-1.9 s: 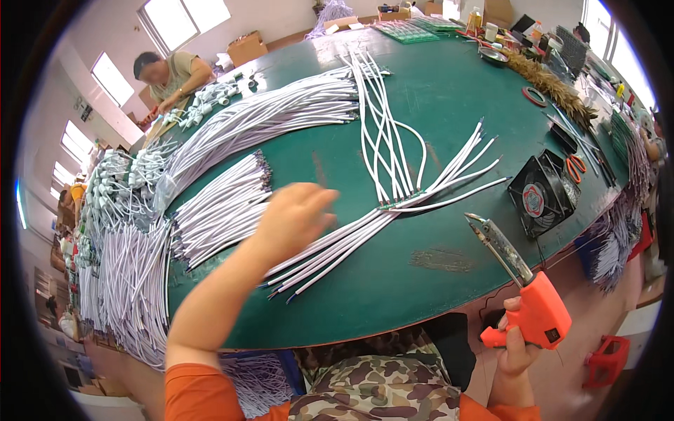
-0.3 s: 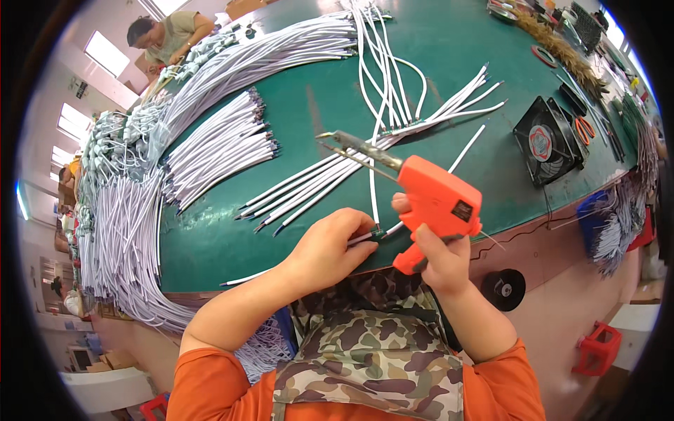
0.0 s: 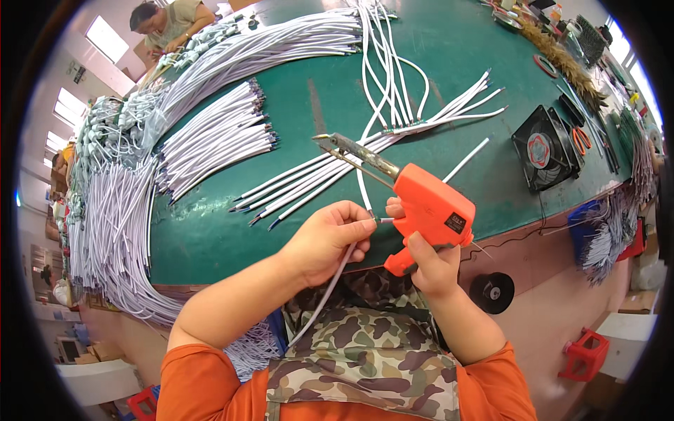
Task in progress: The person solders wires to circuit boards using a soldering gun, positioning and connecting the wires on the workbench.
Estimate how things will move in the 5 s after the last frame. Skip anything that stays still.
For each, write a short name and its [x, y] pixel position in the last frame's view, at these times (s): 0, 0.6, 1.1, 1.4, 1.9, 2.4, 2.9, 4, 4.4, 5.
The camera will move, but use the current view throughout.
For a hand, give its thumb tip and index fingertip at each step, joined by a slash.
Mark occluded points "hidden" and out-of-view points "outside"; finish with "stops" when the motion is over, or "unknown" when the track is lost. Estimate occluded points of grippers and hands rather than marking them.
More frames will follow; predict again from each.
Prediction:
orange soldering gun: [417, 192] [449, 208] [453, 280] [441, 295] [431, 294] [429, 295] [450, 297] hidden hidden [444, 196]
white wires joined to small circuit board: [377, 221] [363, 231] [361, 232] [360, 232] [359, 232] [358, 232] [359, 233] [367, 129] [347, 192] [385, 221]
left hand: [375, 225]/[371, 226] [342, 246]/[354, 234] [334, 248]/[352, 235] [337, 251]/[351, 236] [336, 250]/[351, 237] [336, 250]/[350, 238] [336, 249]/[349, 238] [374, 140]/[378, 128] [373, 183]/[364, 186] [359, 234]/[364, 210]
right hand: [414, 238]/[405, 203] [442, 257]/[440, 217] [443, 318]/[443, 286] [431, 324]/[431, 309] [426, 319]/[425, 310] [424, 320]/[425, 312] [436, 329]/[450, 295] [501, 255]/[514, 210] [540, 273]/[545, 219] [441, 242]/[430, 205]

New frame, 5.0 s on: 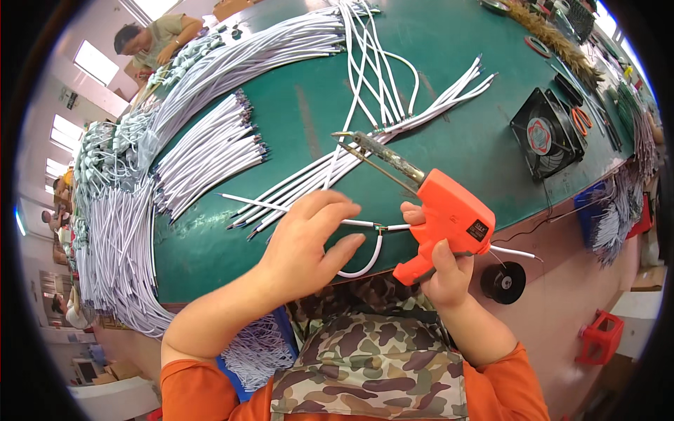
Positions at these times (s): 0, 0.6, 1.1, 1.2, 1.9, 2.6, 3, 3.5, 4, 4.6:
orange soldering gun: [441, 196] [437, 194] [438, 192] [437, 193] [471, 284] [465, 286] [465, 286] [463, 287] [465, 289] [486, 289]
left hand: [356, 241]/[359, 216] [369, 239]/[371, 232] [366, 240]/[365, 234] [366, 240]/[365, 234] [368, 243]/[371, 236] stops
right hand: [442, 245]/[427, 206] [436, 248]/[423, 206] [438, 248]/[422, 207] [437, 248]/[422, 206] [467, 323]/[459, 314] [459, 325]/[455, 314] [459, 326]/[455, 315] [457, 328]/[455, 314] [457, 330]/[455, 317] [477, 341]/[472, 302]

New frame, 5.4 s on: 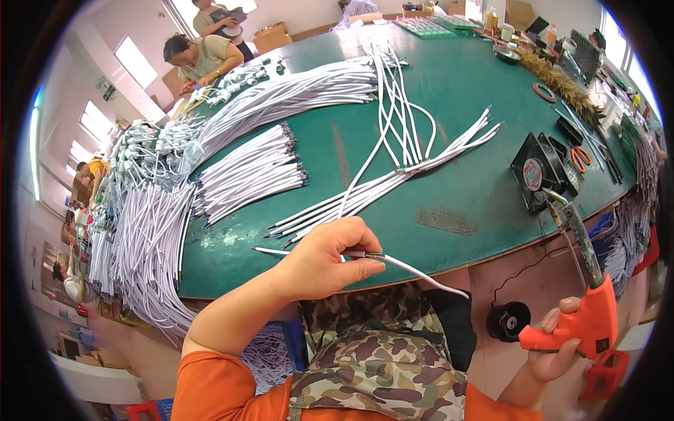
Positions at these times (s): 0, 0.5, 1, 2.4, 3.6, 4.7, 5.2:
orange soldering gun: [598, 303] [595, 269] [556, 238] [547, 262] [434, 225] [413, 230] [410, 234]
white wires joined to small circuit board: hidden hidden hidden [404, 174] [388, 269] [378, 267] [375, 269]
right hand: [577, 346]/[579, 300] [582, 304]/[575, 268] [546, 278]/[551, 226] [539, 296]/[537, 269] [440, 266]/[436, 229] [416, 269]/[412, 235] [417, 273]/[410, 240]

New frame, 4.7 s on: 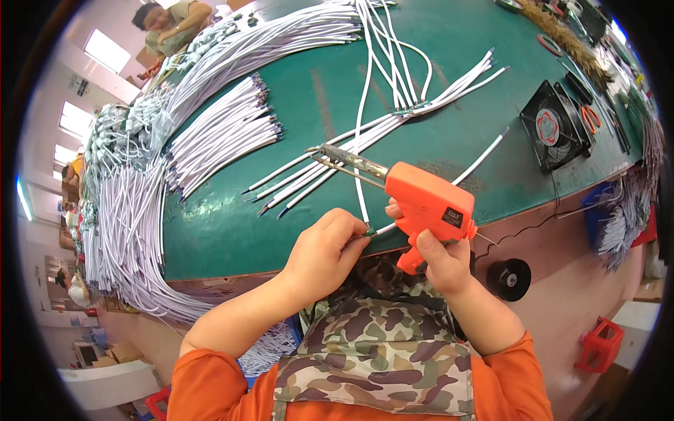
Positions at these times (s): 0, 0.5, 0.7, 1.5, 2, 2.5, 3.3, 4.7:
orange soldering gun: [411, 187] [407, 192] [406, 193] [457, 287] [451, 291] [449, 288] [447, 291] [477, 286]
left hand: [360, 236]/[357, 231] [340, 250]/[359, 233] [341, 252]/[359, 234] [345, 254]/[361, 235] unknown
right hand: [416, 237]/[409, 193] [417, 241]/[407, 199] [414, 244]/[405, 202] [450, 327]/[452, 292] [444, 328]/[450, 294] [443, 326]/[451, 286] [445, 323]/[442, 310] [468, 327]/[468, 296]

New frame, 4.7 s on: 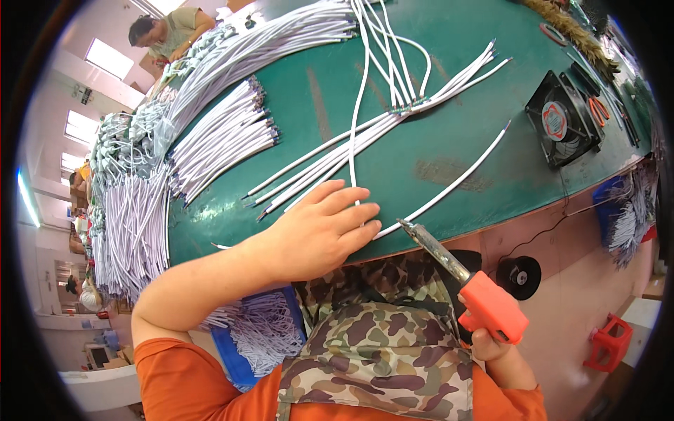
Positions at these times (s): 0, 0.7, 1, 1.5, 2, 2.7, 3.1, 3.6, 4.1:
orange soldering gun: [480, 292] [508, 284] [571, 285] [620, 299] [517, 179] [416, 161] [412, 162] [418, 155] [504, 248]
white wires joined to small circuit board: [363, 236] [334, 240] [316, 297] [39, 167] [377, 194] [387, 209] [394, 213] [395, 214] [397, 220]
left hand: [348, 239]/[373, 220] [327, 227]/[339, 224] [303, 317]/[353, 319] unknown
right hand: [470, 334]/[471, 302] [496, 327]/[509, 295] [553, 329]/[550, 300] [593, 355]/[604, 290] [527, 261]/[506, 175] [432, 210]/[409, 171] [429, 210]/[407, 177] [434, 204]/[414, 170] [505, 306]/[488, 266]

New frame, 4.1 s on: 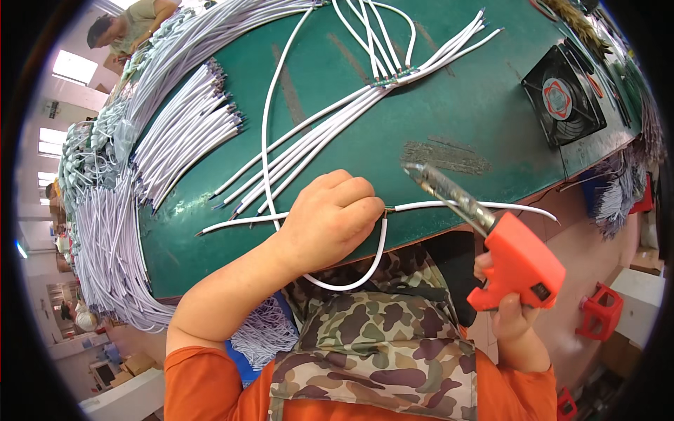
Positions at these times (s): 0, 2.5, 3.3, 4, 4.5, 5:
orange soldering gun: [510, 240] [487, 278] [625, 302] [641, 271] [617, 231] [591, 201]
white wires joined to small circuit board: [388, 209] [388, 209] [358, 211] hidden hidden hidden
left hand: [370, 215]/[378, 208] [365, 216]/[376, 210] [343, 225]/[345, 216] unknown
right hand: [513, 305]/[492, 258] [477, 324]/[472, 312] [600, 353]/[609, 290] [618, 332]/[639, 243] [601, 317]/[603, 213] [590, 261]/[572, 191]

